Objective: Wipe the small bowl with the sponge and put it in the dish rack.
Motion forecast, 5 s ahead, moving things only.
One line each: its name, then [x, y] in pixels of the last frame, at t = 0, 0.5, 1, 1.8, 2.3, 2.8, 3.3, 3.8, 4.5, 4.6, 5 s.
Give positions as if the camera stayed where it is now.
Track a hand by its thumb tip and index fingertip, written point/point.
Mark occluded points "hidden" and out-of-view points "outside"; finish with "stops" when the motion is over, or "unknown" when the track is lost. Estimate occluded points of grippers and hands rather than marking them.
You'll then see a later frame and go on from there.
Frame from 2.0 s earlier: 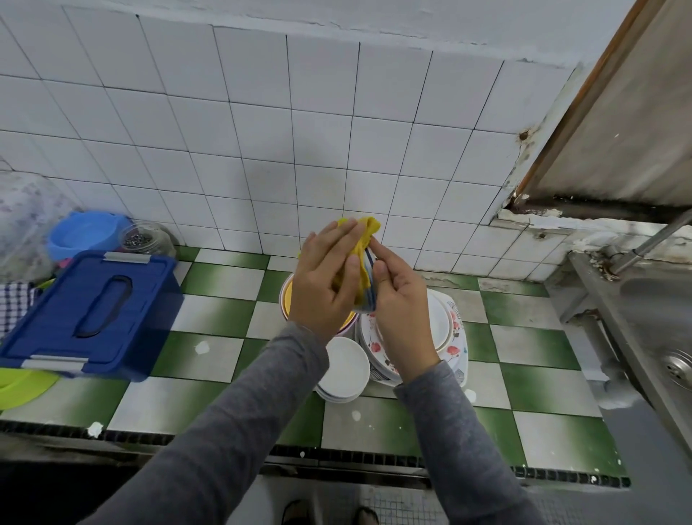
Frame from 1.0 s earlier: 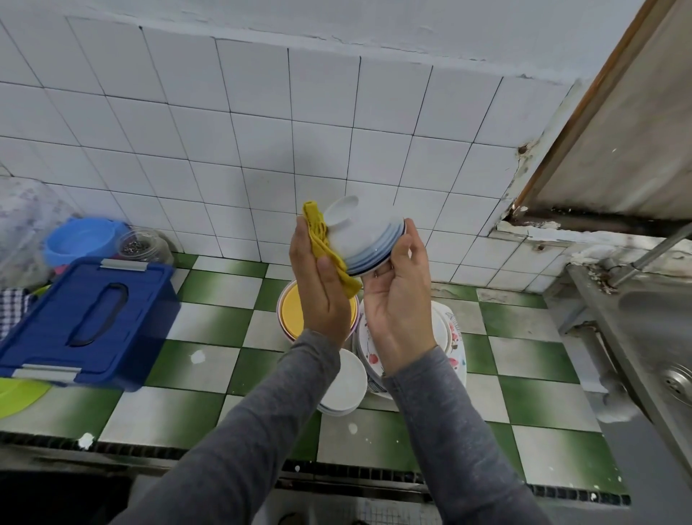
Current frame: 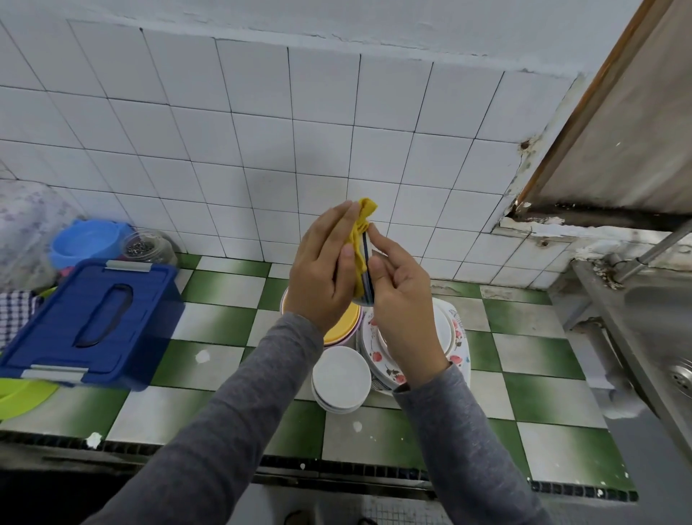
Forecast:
yellow sponge cloth: [360, 236] [331, 240] [369, 237] [350, 230] [352, 228] [346, 238] [379, 289] [583, 399] outside outside outside
small white bowl with blue stripes: [367, 273] [366, 265] [394, 244] [384, 264] [386, 265] [373, 283] [427, 324] outside outside outside outside
left hand: [342, 240]/[348, 207] [317, 234]/[327, 206] [359, 247]/[356, 208] [336, 229]/[346, 201] [342, 228]/[344, 202] [336, 232]/[343, 208] [371, 269]/[381, 250] [578, 382]/[604, 357] outside outside outside
right hand: [377, 257]/[368, 228] [403, 250]/[391, 230] [416, 245]/[417, 224] [429, 243]/[417, 227] [403, 253]/[420, 227] [351, 323]/[399, 238] [399, 352]/[453, 295] [644, 490]/outside outside outside outside

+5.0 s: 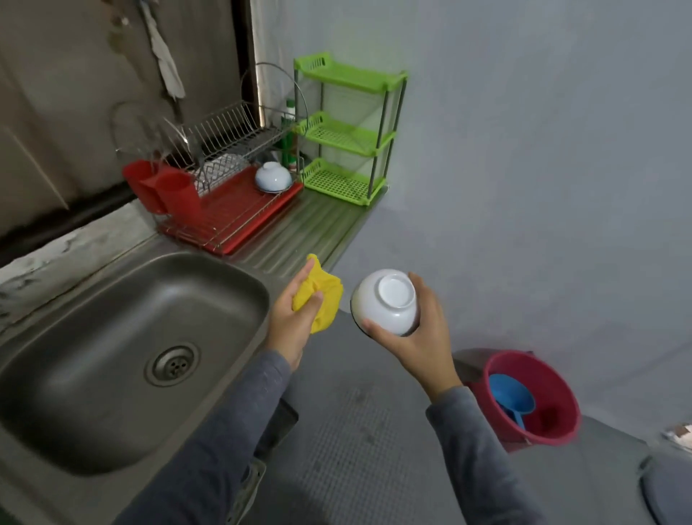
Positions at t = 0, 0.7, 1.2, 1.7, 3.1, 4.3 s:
yellow sponge cloth: [319, 294] [320, 206] [271, 203] [245, 198] [255, 223] outside
small white bowl with blue stripes: [385, 303] [362, 199] [305, 190] [268, 181] [263, 178] hidden
left hand: [324, 294]/[317, 258] [321, 206]/[307, 185] [271, 200]/[251, 187] [245, 196]/[225, 183] [253, 224]/[233, 212] outside
right hand: [363, 324]/[403, 276] [355, 215]/[366, 182] [302, 203]/[306, 177] [265, 193]/[267, 166] [260, 210]/[253, 209] outside

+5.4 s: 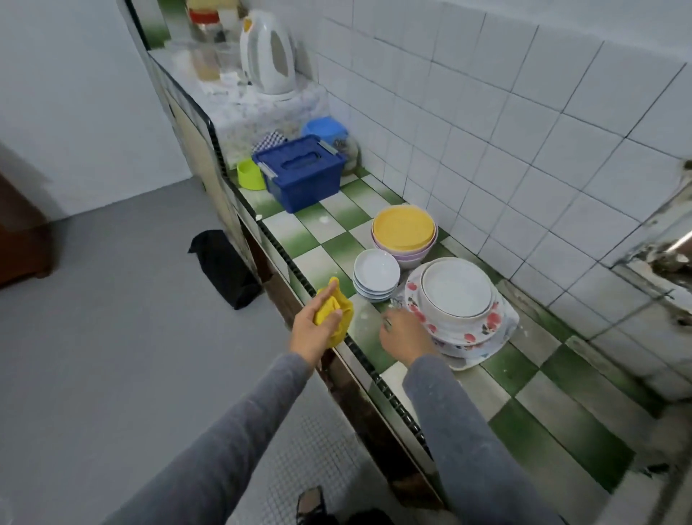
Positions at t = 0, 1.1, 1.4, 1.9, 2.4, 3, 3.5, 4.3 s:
yellow sponge cloth: [335, 314] [344, 237] [347, 236] [347, 231] [348, 234] [356, 235] stops
small white bowl with blue stripes: [376, 270] [376, 270] [377, 270] [377, 270] [378, 267] [381, 254] [378, 246] [378, 243]
left hand: [340, 310]/[336, 280] [347, 233]/[348, 213] [350, 232]/[355, 216] [351, 230]/[359, 212] [352, 233]/[360, 214] [360, 234]/[372, 221] [366, 229]/[373, 216] [362, 228]/[369, 214]
right hand: [384, 325]/[384, 325] [391, 272]/[392, 262] [395, 276]/[393, 263] [398, 279]/[396, 263] [402, 275]/[400, 259] [397, 271]/[406, 254] [390, 263]/[403, 249] [384, 256]/[399, 245]

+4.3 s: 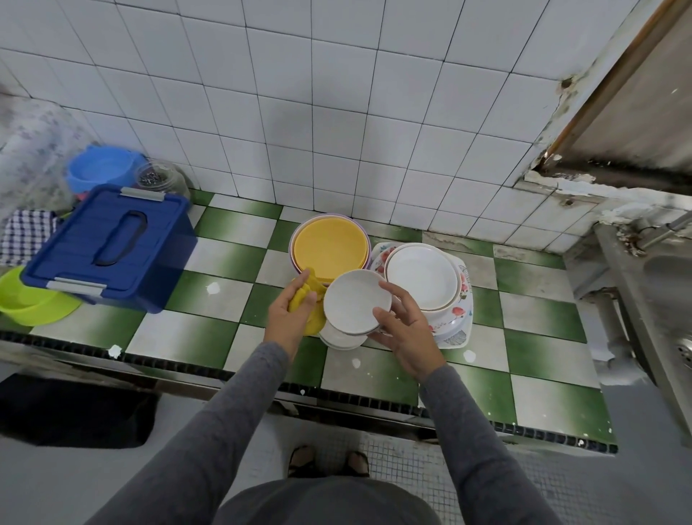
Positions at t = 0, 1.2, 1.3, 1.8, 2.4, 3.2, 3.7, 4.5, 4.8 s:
yellow sponge cloth: [309, 303] [301, 299] [302, 299] [302, 298] [303, 297] [370, 257] [368, 263] [378, 254] [371, 261]
small white bowl with blue stripes: [357, 302] [378, 300] [378, 298] [376, 294] [372, 289] [380, 273] [353, 267] [367, 249] [370, 251]
left hand: [315, 292]/[310, 269] [303, 293]/[297, 264] [304, 293]/[299, 264] [303, 292]/[298, 264] [305, 290]/[299, 263] [374, 274]/[373, 238] [373, 281]/[374, 251] [380, 279]/[396, 254] [369, 283]/[384, 265]
right hand: [373, 310]/[377, 286] [381, 304]/[381, 278] [379, 303]/[379, 276] [373, 305]/[369, 277] [368, 308]/[364, 280] [378, 282]/[382, 254] [380, 279]/[382, 251] [395, 254]/[396, 227] [393, 257]/[395, 231]

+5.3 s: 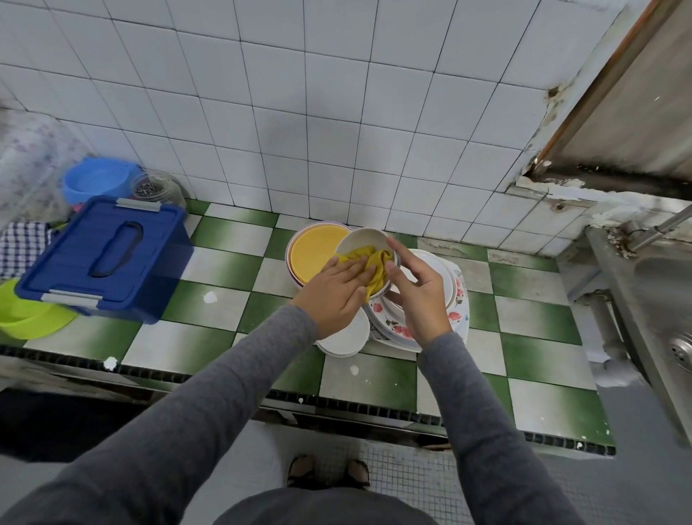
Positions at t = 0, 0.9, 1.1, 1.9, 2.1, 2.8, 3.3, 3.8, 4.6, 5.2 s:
yellow sponge cloth: [367, 267] [372, 252] [374, 267] [370, 274] [368, 262] [320, 225] [368, 230] [372, 204] [374, 205] [334, 195]
small white bowl with blue stripes: [365, 260] [356, 249] [354, 248] [360, 247] [360, 248] [367, 254] [381, 252] [378, 247] [377, 250] [378, 206]
left hand: [365, 286]/[375, 261] [367, 270]/[369, 232] [370, 276]/[380, 244] [383, 290]/[386, 245] [383, 276]/[384, 232] [328, 234]/[306, 205] [376, 238]/[355, 203] [363, 215]/[368, 190] [365, 215]/[375, 192] [320, 194]/[324, 165]
right hand: [387, 262]/[387, 239] [383, 256]/[383, 234] [384, 253]/[383, 231] [392, 248]/[388, 228] [394, 237]/[386, 222] [406, 244]/[397, 229] [389, 240]/[386, 209] [393, 229]/[386, 205] [396, 224]/[385, 204] [415, 209]/[414, 186]

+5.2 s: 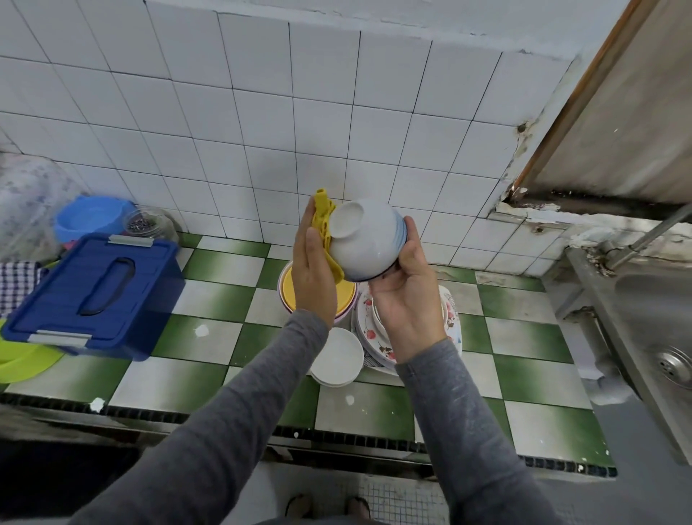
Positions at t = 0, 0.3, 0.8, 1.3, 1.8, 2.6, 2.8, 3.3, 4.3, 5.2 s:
yellow sponge cloth: [323, 229] [348, 233] [366, 215] [366, 207] [327, 207] [369, 205] [362, 203] [345, 200] [370, 248] [689, 440]
small white bowl with blue stripes: [365, 238] [377, 232] [370, 251] [371, 256] [372, 223] [371, 247] [373, 239] [380, 232] [403, 268] outside
left hand: [310, 229]/[314, 202] [341, 243]/[335, 205] [353, 229]/[357, 195] [350, 220]/[359, 190] [318, 214]/[320, 184] [352, 213]/[364, 186] [345, 213]/[357, 184] [338, 207]/[345, 179] [370, 248]/[371, 220] outside
right hand: [401, 240]/[399, 219] [397, 233]/[399, 215] [376, 241]/[382, 208] [384, 240]/[377, 208] [409, 225]/[408, 198] [393, 226]/[385, 204] [398, 229]/[389, 207] [417, 233]/[414, 209] [381, 297]/[431, 231] outside

